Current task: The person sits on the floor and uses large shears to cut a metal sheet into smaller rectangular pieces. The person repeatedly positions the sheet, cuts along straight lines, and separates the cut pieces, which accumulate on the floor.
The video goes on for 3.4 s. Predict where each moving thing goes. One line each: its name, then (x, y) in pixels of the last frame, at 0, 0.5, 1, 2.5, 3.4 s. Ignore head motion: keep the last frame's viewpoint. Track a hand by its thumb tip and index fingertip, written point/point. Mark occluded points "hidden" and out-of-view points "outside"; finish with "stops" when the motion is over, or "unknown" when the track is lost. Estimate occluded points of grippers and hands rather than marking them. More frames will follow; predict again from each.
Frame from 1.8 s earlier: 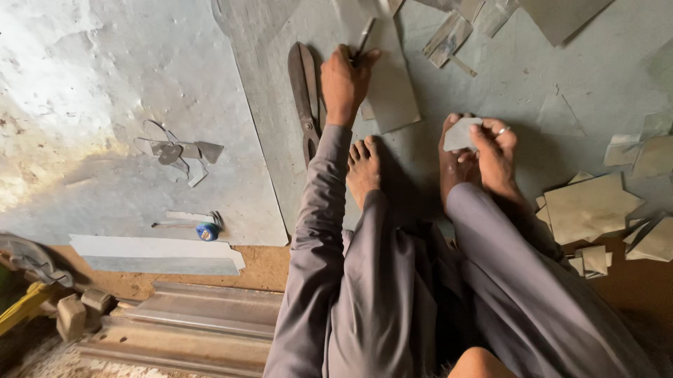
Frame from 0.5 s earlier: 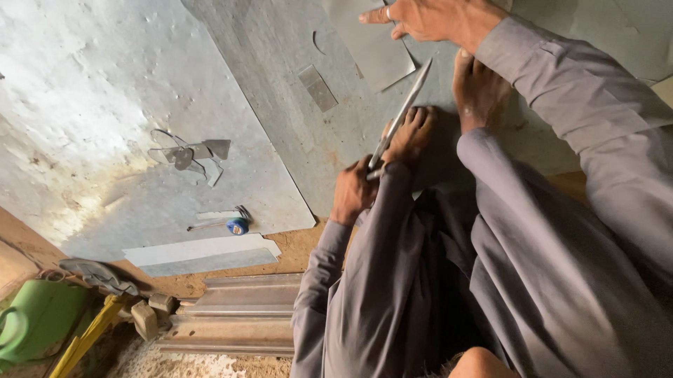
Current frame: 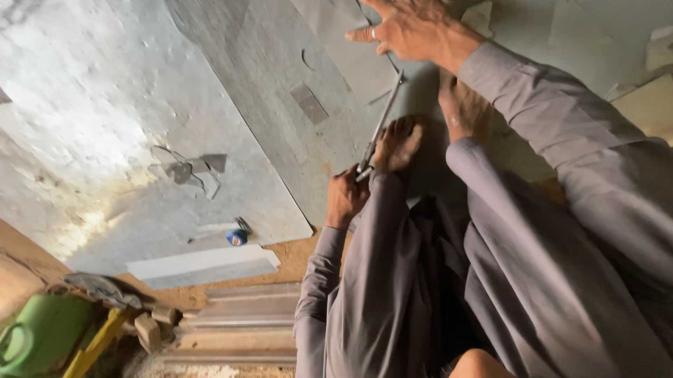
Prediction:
large metal shears: (376, 136) (314, 162) (304, 154) stops
thin dark metal scriber: (364, 174) (343, 173) (362, 85) (348, 85) (372, 81)
small polygonal metal template: (477, 18) (477, 18) (477, 18) (473, 18) (387, 82)
long creased metal strip: (342, 26) (343, 44) (342, 46) (343, 42) (346, 71)
left hand: (367, 174)/(365, 165) (343, 176)/(335, 189) (374, 90)/(375, 95) (369, 90)/(364, 103) (390, 102)/(371, 84)
right hand: (378, 48)/(352, 34) (406, 87)/(413, 80) (418, 79)/(416, 78) (470, 37)/outside (419, 83)/(413, 60)

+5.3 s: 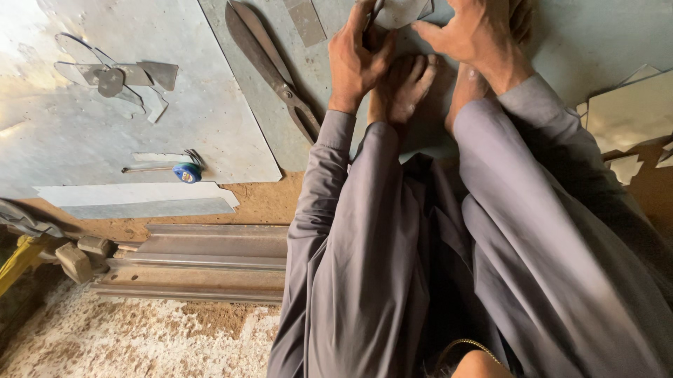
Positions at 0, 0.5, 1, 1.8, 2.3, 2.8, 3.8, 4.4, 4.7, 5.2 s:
thin dark metal scriber: (373, 15) (374, 15) (378, 18) (294, 58) (325, 52) outside outside (333, 18) (351, 35) (367, 64)
left hand: (393, 32)/outside (393, 32)/outside (396, 31)/(377, 9) (303, 28)/(323, 51) (341, 28)/(345, 26) outside outside outside (378, 21)/(363, 17) (394, 27)/(377, 33)

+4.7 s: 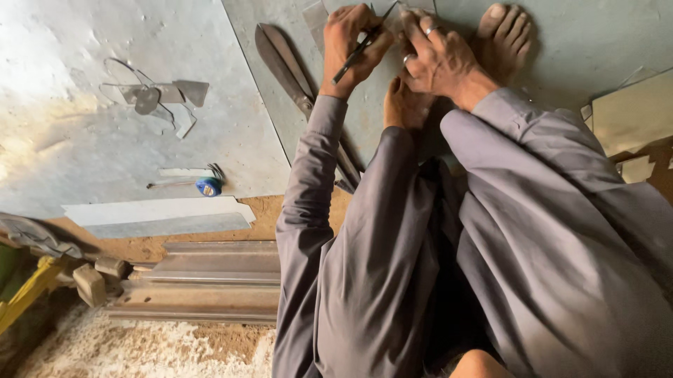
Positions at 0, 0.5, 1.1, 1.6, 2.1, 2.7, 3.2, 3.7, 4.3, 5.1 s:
thin dark metal scriber: (364, 44) (378, 70) (378, 93) (404, 100) (397, 96) (381, 104) (403, 102) (407, 92) (294, 134) (309, 118)
small polygonal metal template: (406, 23) (407, 35) (402, 34) (390, 35) (392, 31) hidden hidden (400, 32) outside outside
long creased metal strip: (405, 5) (405, 5) (405, 5) (405, 5) (405, 5) (405, 5) (405, 5) (405, 5) (405, 5) outside
left hand: (388, 32)/(375, 28) (403, 36)/(387, 42) (389, 74)/(382, 74) (405, 74)/(399, 68) (410, 83)/(401, 78) (400, 82)/(388, 83) (429, 69)/(418, 62) (424, 74)/(412, 76) (435, 95)/(447, 63) (400, 99)/(392, 70)
right hand: (404, 68)/(415, 48) (405, 63)/(424, 53) (405, 48)/(413, 37) (410, 45)/(406, 34) (411, 53)/(403, 38) unknown

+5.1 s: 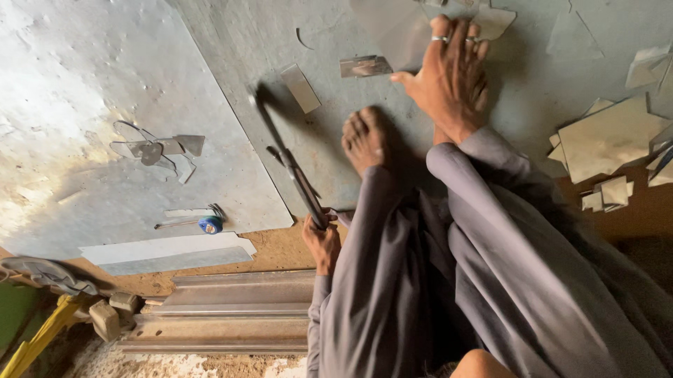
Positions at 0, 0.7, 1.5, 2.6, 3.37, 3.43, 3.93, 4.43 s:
large metal shears: (288, 160) (375, 115) (398, 96) (390, 98) (391, 100) (392, 96) (410, 80) (431, 82)
thin dark metal scriber: (288, 159) (304, 140) stops
long creased metal strip: (394, 21) (431, 29) (406, 45) (409, 50) (405, 40) (402, 36) outside outside
left hand: (372, 135)/(362, 111) (340, 198)/(343, 185) (351, 176)/(356, 164) (361, 166)/(337, 158) (350, 164)/(331, 160) (351, 163)/(331, 161) (370, 149)/(351, 149) unknown
right hand: (399, 76)/(439, 30) (458, 53)/(472, 36) (450, 74)/(462, 49) (446, 69)/(453, 47) (451, 67)/(456, 54) (456, 65)/(462, 51) (488, 49)/(485, 42) (492, 59)/(498, 50)

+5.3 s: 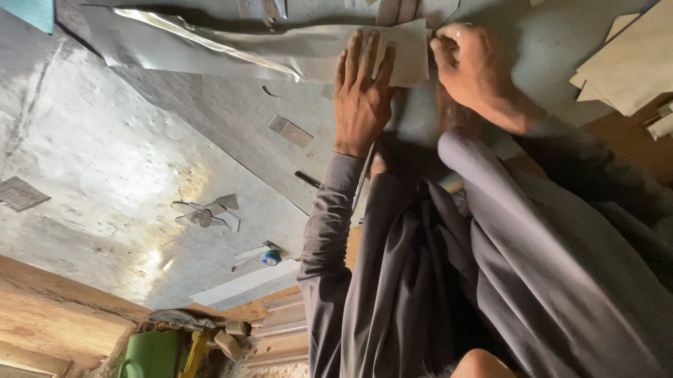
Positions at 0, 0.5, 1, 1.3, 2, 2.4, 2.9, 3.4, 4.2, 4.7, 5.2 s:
large metal shears: (379, 110) (379, 110) (379, 110) (379, 110) (379, 110) (379, 110) (379, 110) (366, 126) (374, 93) (381, 90) (381, 87)
long creased metal strip: (268, 49) (271, 52) (276, 52) (277, 53) (275, 50) (271, 54) (273, 52) (304, 22) (278, 33) (275, 32) (265, 26)
rectangular metal piece: (405, 53) (399, 56) (401, 57) (402, 58) (402, 57) (401, 58) (415, 58) (429, 12) (429, 29) (428, 30) (425, 24)
left hand: (398, 86)/(391, 41) (385, 84)/(390, 45) (390, 85)/(392, 47) (392, 86)/(392, 50) (391, 84)/(392, 48) (390, 85)/(389, 48) (385, 127)/(374, 98) (354, 219)/(353, 213) (372, 190)/(367, 181) (367, 185)/(360, 180) (376, 173)/(358, 182)
right hand: (431, 46)/(436, 41) (427, 55)/(430, 36) (428, 56)/(424, 39) (427, 57)/(424, 41) (423, 54)/(420, 39) (408, 67)/(419, 46) (410, 60)/(428, 24) (425, 10)/(435, 8) (423, 36)/(445, 3) (425, 38)/(444, 15) (426, 28)/(444, 6)

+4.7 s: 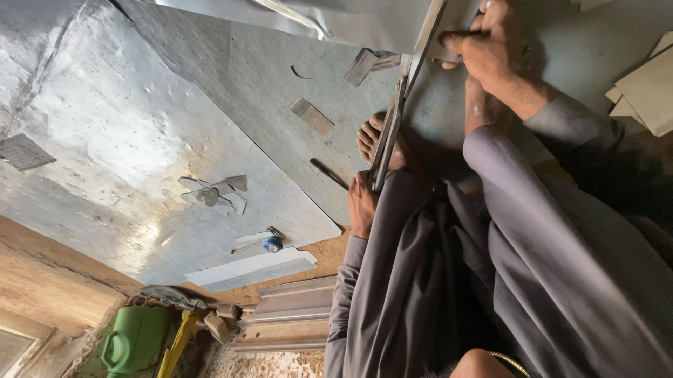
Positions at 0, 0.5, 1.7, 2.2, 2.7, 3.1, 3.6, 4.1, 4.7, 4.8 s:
large metal shears: (403, 86) (402, 83) (414, 70) (414, 70) (414, 70) (414, 70) (414, 70) (402, 90) (393, 106) (388, 116)
long creased metal strip: (300, 16) (292, 8) outside (303, 46) (313, 43) (310, 40) (310, 40) (314, 35) outside outside
rectangular metal piece: (454, 29) (453, 23) (302, 111) (403, 59) (426, 46) (427, 46) (428, 44) (440, 40) outside outside
left hand: (376, 181)/(368, 175) (385, 169)/(366, 177) (299, 126)/(298, 122) (393, 75)/(383, 59) (424, 81)/(421, 30) (429, 80)/(423, 35) (429, 81)/(424, 31) (422, 99)/(412, 55) (359, 221)/(358, 213) (358, 225)/(357, 215)
right hand: (450, 37)/(472, 16) (453, 27)/(474, 7) (393, 18)/outside (467, 58)/(463, 46) (454, 54)/(457, 29) (453, 50)/(451, 24) (452, 48)/(450, 29) (443, 50)/(456, 33) outside outside

